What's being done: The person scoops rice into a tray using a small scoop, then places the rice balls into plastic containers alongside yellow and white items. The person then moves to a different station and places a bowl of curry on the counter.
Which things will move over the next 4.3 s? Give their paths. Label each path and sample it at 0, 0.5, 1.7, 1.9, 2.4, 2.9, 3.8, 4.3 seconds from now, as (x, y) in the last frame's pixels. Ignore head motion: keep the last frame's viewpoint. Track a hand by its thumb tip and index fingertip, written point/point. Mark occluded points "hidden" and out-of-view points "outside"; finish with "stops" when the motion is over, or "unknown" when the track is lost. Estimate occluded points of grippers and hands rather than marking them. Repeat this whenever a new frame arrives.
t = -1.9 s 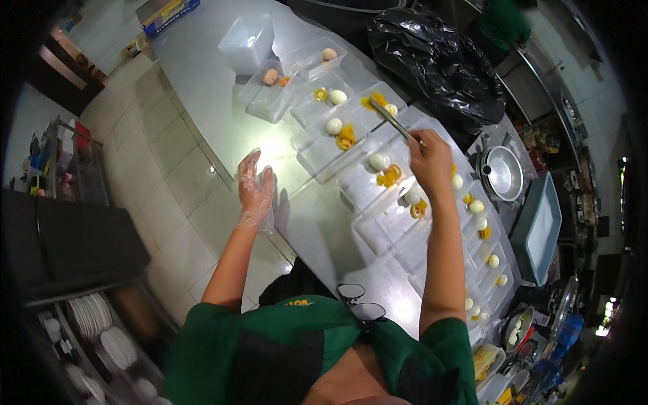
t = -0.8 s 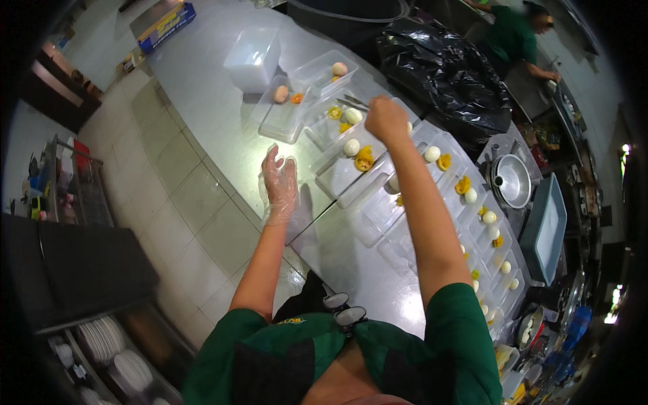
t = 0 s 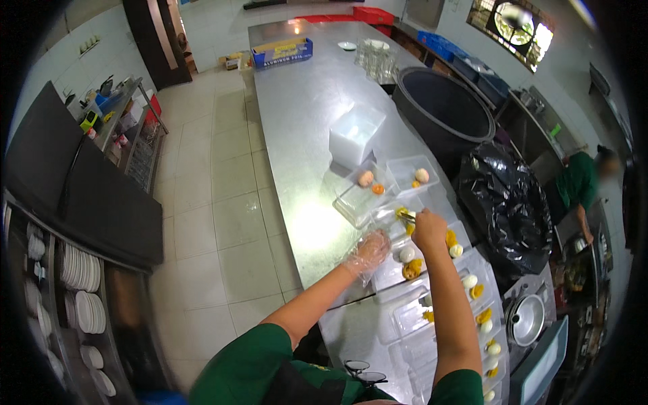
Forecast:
metal tongs: (408, 218) (443, 301) (419, 311) (419, 237) (419, 221) (410, 208) (392, 293) (372, 365)
left hand: (385, 248)/(384, 248) (363, 248)/(363, 234) (345, 241)/(338, 231) (349, 207)/(334, 199) (368, 221)/(373, 207) (375, 233)/(377, 229) (349, 202)/(349, 186) (405, 248)/(416, 229)
right hand: (420, 227)/(420, 225) (448, 334)/(450, 328) (424, 341)/(430, 335) (429, 260)/(431, 254) (432, 232)/(433, 229) (423, 215)/(425, 211) (401, 309)/(407, 299) (348, 389)/(366, 389)

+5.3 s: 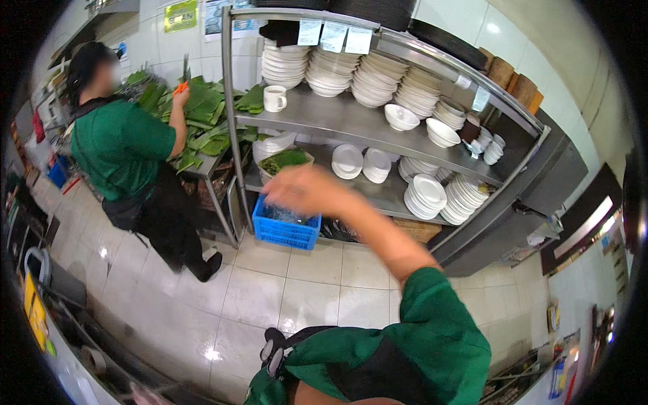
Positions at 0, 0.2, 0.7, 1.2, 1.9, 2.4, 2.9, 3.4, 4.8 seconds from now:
round black tray: (446, 43) (446, 43) hidden hidden (218, 221) (134, 272) (88, 249) hidden hidden
left hand: (148, 389)/(135, 384) (122, 305)/(116, 297) (291, 252)/(290, 251) (261, 368)/(257, 371) (170, 368)/(170, 368) (67, 326)/(69, 330) unknown
right hand: (274, 201)/(270, 195) (400, 74)/(397, 70) (378, 101)/(380, 100) (315, 105)/(317, 106) (207, 190)/(219, 191) (130, 264)/(137, 257) (88, 245)/(97, 242) (88, 216)/(95, 211) unknown

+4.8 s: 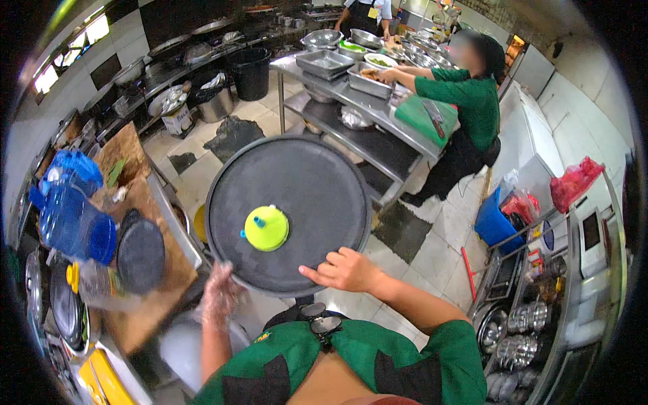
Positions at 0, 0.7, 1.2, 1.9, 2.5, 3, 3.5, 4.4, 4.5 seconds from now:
round black tray: (289, 215) (211, 121) (164, 109) (134, 86) (107, 101) (85, 128) (59, 154) (33, 205) (32, 207)
green and blue funnel scoop: (266, 228) (210, 129) (164, 113) (135, 86) (108, 97) (79, 111) (62, 121) (65, 110) (65, 110)
left hand: (227, 267)/(227, 251) (222, 155)/(222, 155) (180, 126)/(177, 126) (144, 90)/(145, 91) (120, 101)/(120, 102) (97, 123)/(97, 124) (67, 150)/(67, 150) (36, 203)/(37, 204) (34, 205)/(35, 207)
right hand: (325, 277)/(305, 270) (293, 82)/(291, 77) (246, 95)/(241, 94) (155, 69)/(150, 69) (111, 100)/(106, 98) (79, 111)/(77, 116) (66, 118)/(64, 124) (67, 114)/(68, 111) (67, 113)/(69, 112)

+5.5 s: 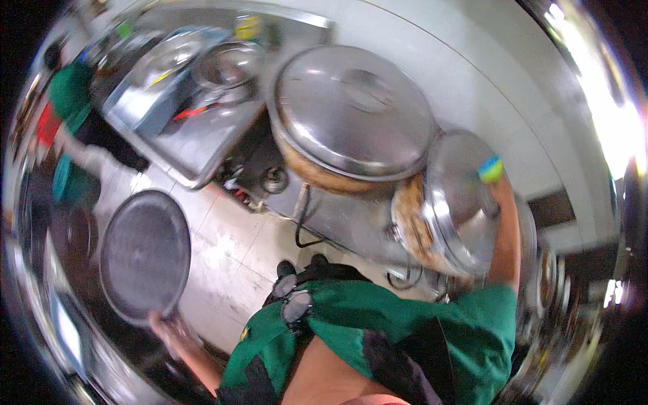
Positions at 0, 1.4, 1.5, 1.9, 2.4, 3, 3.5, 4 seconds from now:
round black tray: (145, 257) (192, 310) (206, 297) (225, 262) (210, 248) (224, 230) (226, 238) (217, 240)
green and blue funnel scoop: (491, 170) (508, 149) (519, 174) (510, 141) (451, 176) (354, 122) (341, 154) (347, 167)
large metal pot lid: (353, 111) (484, 208) (495, 218) (506, 223) stops
large metal pot lid: (466, 200) (509, 353) (509, 353) (509, 353) hidden hidden hidden hidden
left hand: (157, 308)/(158, 302) (217, 371)/(220, 375) (227, 363)/(226, 367) (228, 330)/(224, 332) (193, 308)/(190, 305) (188, 292)/(188, 292) (194, 299)/(197, 298) (192, 294)/(192, 297)
right hand: (490, 178)/(495, 171) (517, 173)/(514, 165) (519, 198)/(517, 173) (523, 152)/(509, 141) (492, 173)/(439, 168) (337, 122)/(361, 109) (327, 135)/(344, 136) (340, 146)/(348, 151)

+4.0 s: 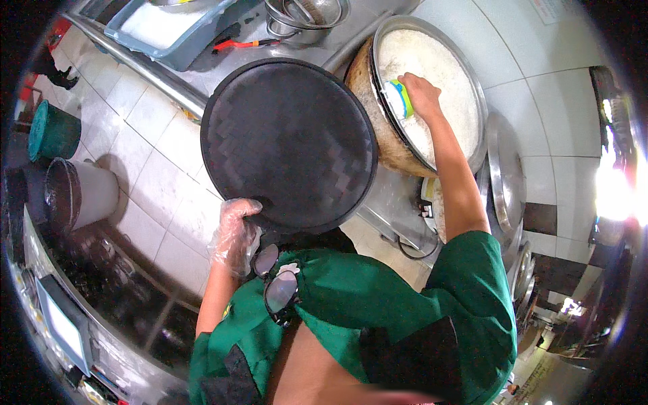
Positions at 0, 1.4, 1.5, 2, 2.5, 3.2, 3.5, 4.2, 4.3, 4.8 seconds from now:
round black tray: (289, 146) (261, 145) (256, 137) (262, 129) (270, 131) (270, 132) (272, 130) (265, 128) (261, 126) (256, 125)
green and blue funnel scoop: (400, 99) (206, 137) (202, 140) (325, 27) (406, 50) (390, 86) (396, 94) (331, 53) (275, 64) (208, 102)
left hand: (252, 206)/(250, 210) (235, 182)/(210, 144) (235, 179)/(212, 144) (218, 181)/(221, 177) (219, 189)/(215, 176) (219, 188)/(213, 167) (221, 184)/(214, 164) (230, 180)/(215, 157) (231, 177)/(215, 156) (239, 176)/(214, 154)
right hand: (400, 81)/(400, 86) (211, 155)/(215, 115) (212, 156)/(209, 115) (315, 30)/(340, 14) (397, 38)/(412, 43) (385, 71)/(392, 76) (390, 74)/(392, 81) (341, 28)/(323, 37) (274, 44)/(270, 51) (213, 115)/(220, 87)

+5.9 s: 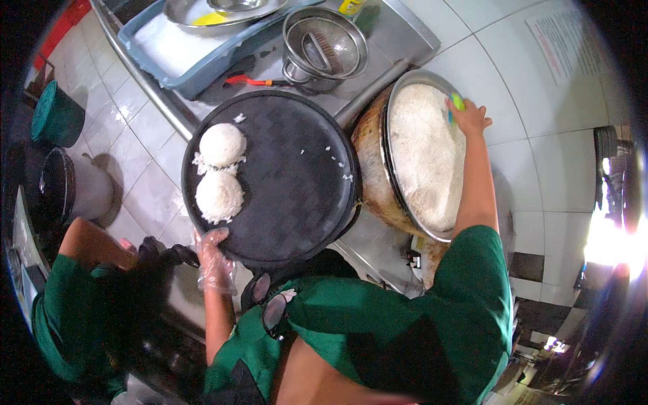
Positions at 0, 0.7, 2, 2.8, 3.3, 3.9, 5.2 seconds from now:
green and blue funnel scoop: (455, 108) (401, 136) (267, 168) (254, 160) (335, 93) (424, 110) (410, 127)
left hand: (219, 231)/(210, 218) (217, 232)/(209, 217) (225, 226)/(213, 199) (225, 226)/(212, 201) (216, 231)/(215, 222) (211, 239)/(205, 226) (215, 230)/(210, 216)
right hand: (441, 98)/(458, 98) (397, 120)/(407, 128) (279, 182)/(277, 150) (264, 176)/(270, 146) (337, 108)/(353, 82) (417, 93)/(424, 98) (417, 107)/(402, 104)

